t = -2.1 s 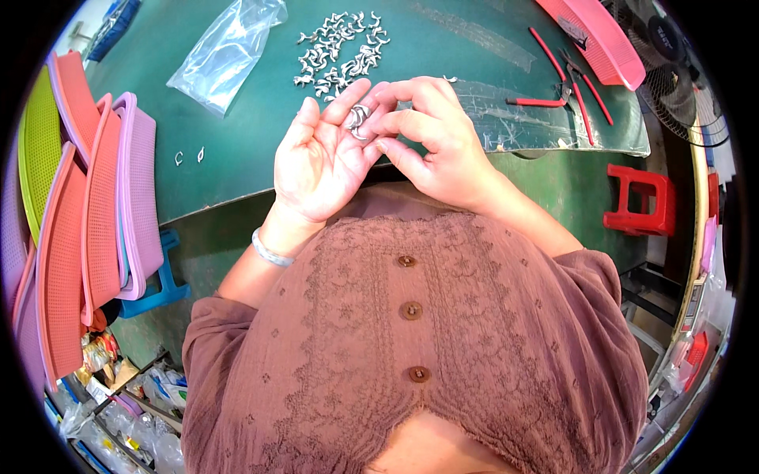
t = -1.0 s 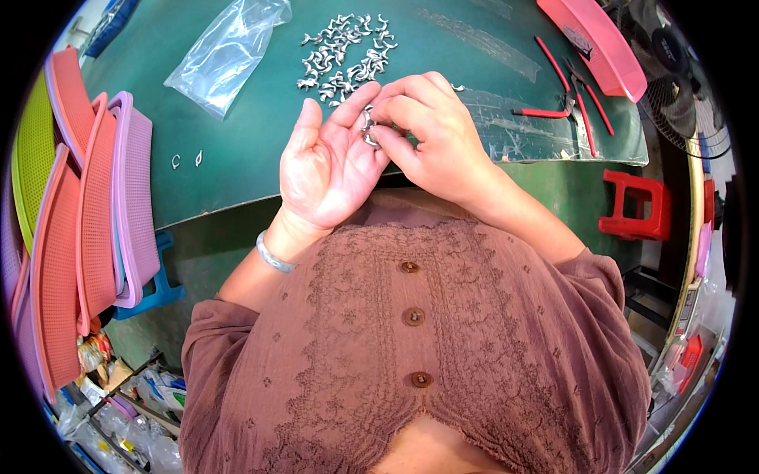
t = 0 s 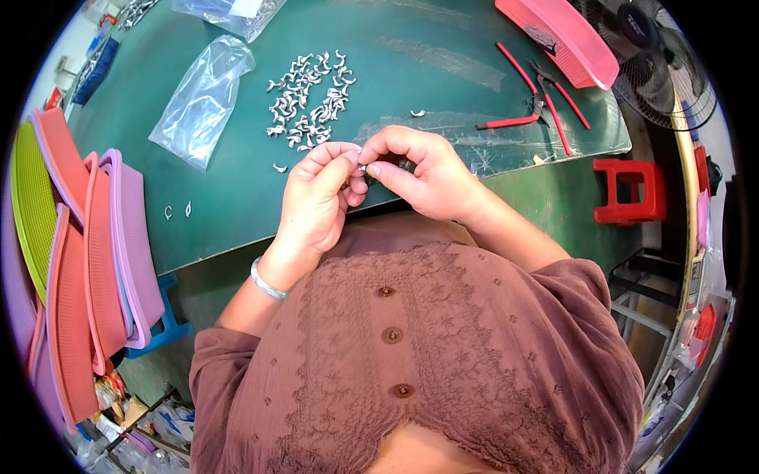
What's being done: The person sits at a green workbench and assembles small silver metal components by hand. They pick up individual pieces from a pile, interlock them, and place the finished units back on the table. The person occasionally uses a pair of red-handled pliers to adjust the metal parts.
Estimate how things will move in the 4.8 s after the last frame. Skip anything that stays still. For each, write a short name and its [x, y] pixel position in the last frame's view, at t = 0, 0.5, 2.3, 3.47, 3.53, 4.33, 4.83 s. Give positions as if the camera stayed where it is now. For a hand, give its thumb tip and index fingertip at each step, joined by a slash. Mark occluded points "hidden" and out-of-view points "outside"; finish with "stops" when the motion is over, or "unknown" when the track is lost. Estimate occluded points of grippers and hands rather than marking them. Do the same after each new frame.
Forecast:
handful of silver metal pieces: hidden hidden [349, 160] hidden hidden [367, 169] [365, 169]
small curved silver metal piece: [363, 167] hidden [417, 115] [392, 130] [392, 130] [392, 135] [389, 136]
left hand: [351, 153]/[356, 152] [365, 138]/[371, 136] [336, 136]/[365, 133] [373, 136]/[384, 139] [374, 137]/[385, 140] stops
right hand: [376, 168]/[368, 163] [394, 137]/[396, 128] [429, 120]/[427, 110] [402, 139]/[396, 118] [403, 139]/[395, 119] [405, 144]/[392, 113] [404, 142]/[389, 114]

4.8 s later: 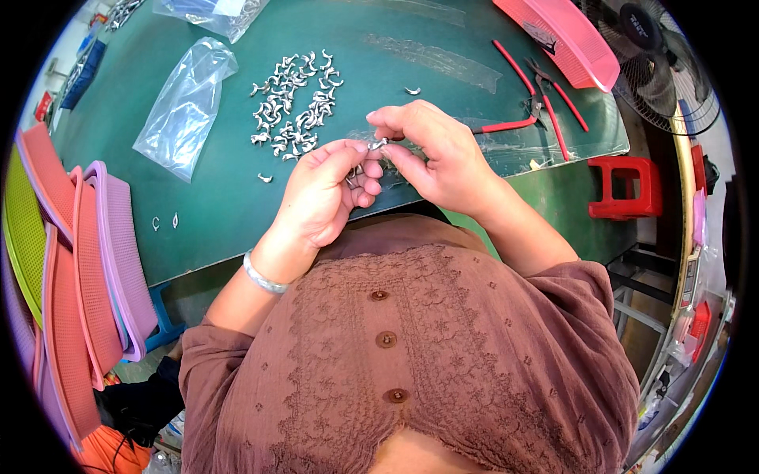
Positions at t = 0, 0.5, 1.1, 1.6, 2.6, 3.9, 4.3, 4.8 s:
handful of silver metal pieces: [353, 178] [353, 177] [341, 165] [283, 195] [291, 206] [310, 203] [308, 203] [303, 203]
small curved silver metal piece: [377, 145] [401, 136] [443, 119] [471, 109] stops
small curved silver metal piece: hidden hidden hidden hidden [307, 162] [314, 174] stops
left hand: [361, 145]/[375, 152] [360, 148]/[376, 155] [322, 149]/[352, 127] [277, 192]/[290, 162] [289, 176]/[304, 168] [306, 176]/[325, 168] [306, 175]/[324, 168] [303, 168]/[320, 177]
right hand: [394, 150]/[378, 121] [412, 140]/[404, 121] [463, 108]/[461, 98] [335, 140]/[322, 130] [329, 165]/[327, 161] [334, 174]/[309, 146] [337, 173]/[313, 145] [335, 172]/[323, 164]

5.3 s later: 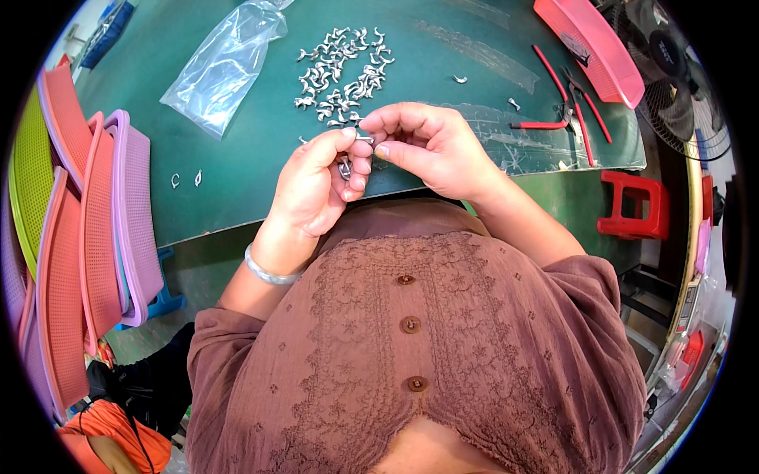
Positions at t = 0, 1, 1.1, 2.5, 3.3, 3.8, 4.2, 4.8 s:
handful of silver metal pieces: [345, 168] [313, 177] [312, 177] hidden hidden [329, 163] [325, 167] [323, 168]
small curved silver metal piece: [364, 137] [460, 92] stops
small curved silver metal piece: hidden hidden hidden hidden hidden hidden [353, 119] [365, 138]
left hand: [344, 130]/[359, 149] [309, 152]/[324, 141] [308, 153]/[323, 140] [348, 140]/[352, 131] [347, 144]/[354, 130] [326, 141]/[339, 135] [325, 138]/[340, 132] [329, 137]/[339, 129]
right hand: [381, 147]/[366, 130] [409, 119]/[407, 110] [397, 123]/[395, 114] [373, 145]/[366, 111] [375, 148]/[360, 118] [365, 124]/[361, 113] [367, 126]/[363, 120] [385, 133]/[380, 121]

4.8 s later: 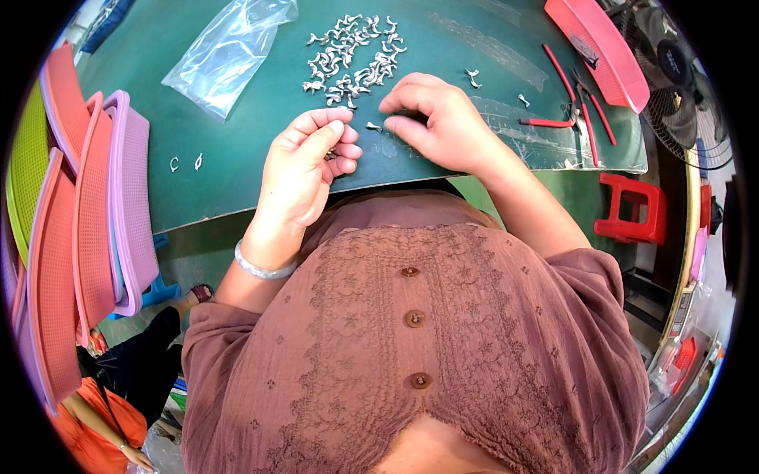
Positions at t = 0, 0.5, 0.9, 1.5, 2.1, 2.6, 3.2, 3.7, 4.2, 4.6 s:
handful of silver metal pieces: [330, 154] [334, 154] [338, 154] [345, 154] [352, 157] [353, 158] [354, 157] [325, 146] [312, 149] [330, 153]
small curved silver metal piece: hidden hidden hidden [345, 109] [345, 109] [345, 109] [345, 109] [345, 109] [344, 110] [346, 126]
left hand: [338, 123]/[348, 115] [357, 128]/[365, 126] [353, 120]/[362, 129] [350, 120]/[369, 131] [358, 121]/[371, 134] [363, 123]/[373, 133] [356, 124]/[366, 134] [318, 120]/[338, 115] [309, 121]/[328, 116] [333, 121]/[345, 116]
right hand: [394, 121]/[390, 109] [384, 122]/[382, 116] [382, 132]/[373, 112] [380, 122]/[377, 110] [382, 118]/[372, 111] [381, 119]/[366, 111] [381, 121]/[363, 109] [381, 110]/[372, 102] [362, 110]/[363, 103] [363, 130]/[361, 121]

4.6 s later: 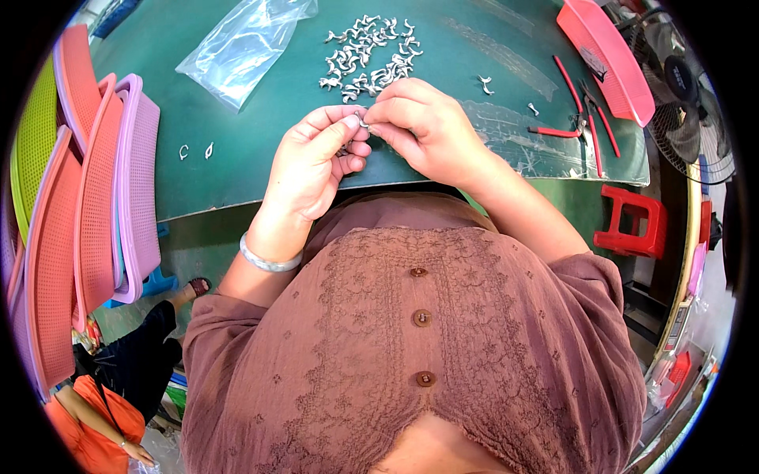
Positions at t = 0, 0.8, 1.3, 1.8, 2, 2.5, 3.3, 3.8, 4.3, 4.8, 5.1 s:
handful of silver metal pieces: [344, 149] [351, 147] [351, 145] [355, 144] [354, 145] [349, 146] [347, 155] [355, 153] [366, 155] stops
small curved silver metal piece: [363, 123] [363, 119] [357, 116] [365, 120] [363, 121] [354, 122] [361, 127] [377, 130] [395, 119] stops
left hand: [348, 118]/[360, 114] [351, 118]/[366, 113] [349, 117]/[365, 111] [354, 118]/[370, 108] [354, 119]/[369, 108] [347, 121]/[366, 106] [354, 124]/[367, 112] [358, 118]/[375, 113] [376, 121]/[384, 117] stops
right hand: [378, 128]/[377, 120] [377, 133]/[380, 122] [383, 128]/[384, 118] [381, 132]/[385, 125] [388, 128]/[385, 121] [389, 124]/[390, 119] [377, 128]/[364, 113] [389, 123]/[383, 121] [405, 115]/[399, 112] [405, 120]/[399, 117] [403, 124]/[400, 119]

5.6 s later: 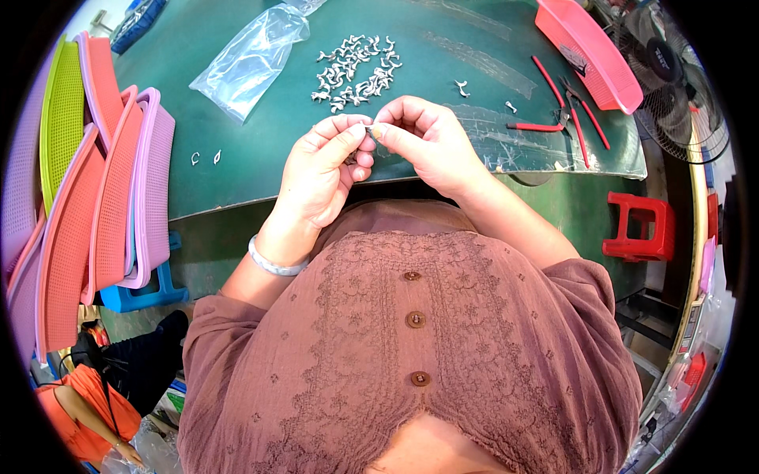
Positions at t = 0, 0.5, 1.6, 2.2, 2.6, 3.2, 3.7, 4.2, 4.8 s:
handful of silver metal pieces: [351, 158] [349, 161] [347, 153] [349, 161] [355, 168] stops
small curved silver metal piece: [368, 127] [367, 130] [379, 124] [377, 129] [375, 138] [374, 142] [376, 139] [375, 135] [377, 146]
left hand: [358, 127]/[365, 122] [358, 131]/[365, 124] [340, 136]/[360, 114] [348, 134]/[364, 123] [359, 138]/[370, 130] [359, 139]/[372, 135] [365, 142]/[376, 136] [364, 137]/[373, 137] [367, 143]/[373, 147]
right hand: [378, 129]/[377, 129] [377, 136]/[377, 136] [391, 131]/[390, 130] [389, 134]/[387, 133] [386, 144]/[387, 138] [387, 146]/[388, 141] [387, 144]/[388, 142] [383, 150]/[388, 148] [393, 145]/[393, 142]

